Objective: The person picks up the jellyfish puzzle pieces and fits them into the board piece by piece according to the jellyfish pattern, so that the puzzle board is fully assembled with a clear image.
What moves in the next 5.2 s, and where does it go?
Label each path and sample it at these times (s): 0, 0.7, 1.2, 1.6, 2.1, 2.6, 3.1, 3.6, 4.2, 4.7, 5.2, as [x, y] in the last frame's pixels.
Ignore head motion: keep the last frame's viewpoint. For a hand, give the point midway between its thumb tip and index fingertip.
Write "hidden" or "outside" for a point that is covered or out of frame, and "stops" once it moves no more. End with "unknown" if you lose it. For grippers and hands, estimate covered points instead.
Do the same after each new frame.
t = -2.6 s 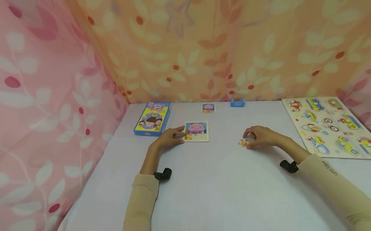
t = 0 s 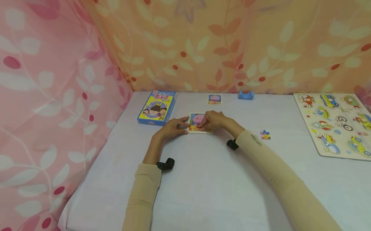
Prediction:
right hand: [199, 129] [199, 130] [198, 129] [198, 129] [198, 128] [214, 119] [254, 132] [259, 138] [263, 136] [264, 133] [268, 141]

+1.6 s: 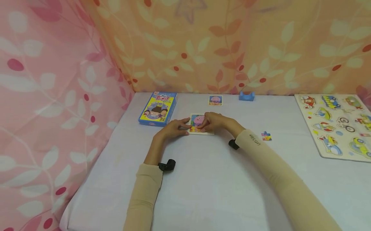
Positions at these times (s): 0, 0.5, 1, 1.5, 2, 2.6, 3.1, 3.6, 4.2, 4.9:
blue, purple and yellow jigsaw piece: [267, 136] [267, 136] [267, 136] [267, 136] [267, 136] [269, 135] [269, 142] [267, 139] [219, 130] [209, 129]
right hand: [199, 130] [199, 129] [214, 120] [255, 133] [260, 139] [264, 137] [265, 134] [269, 142] [222, 131] [207, 129]

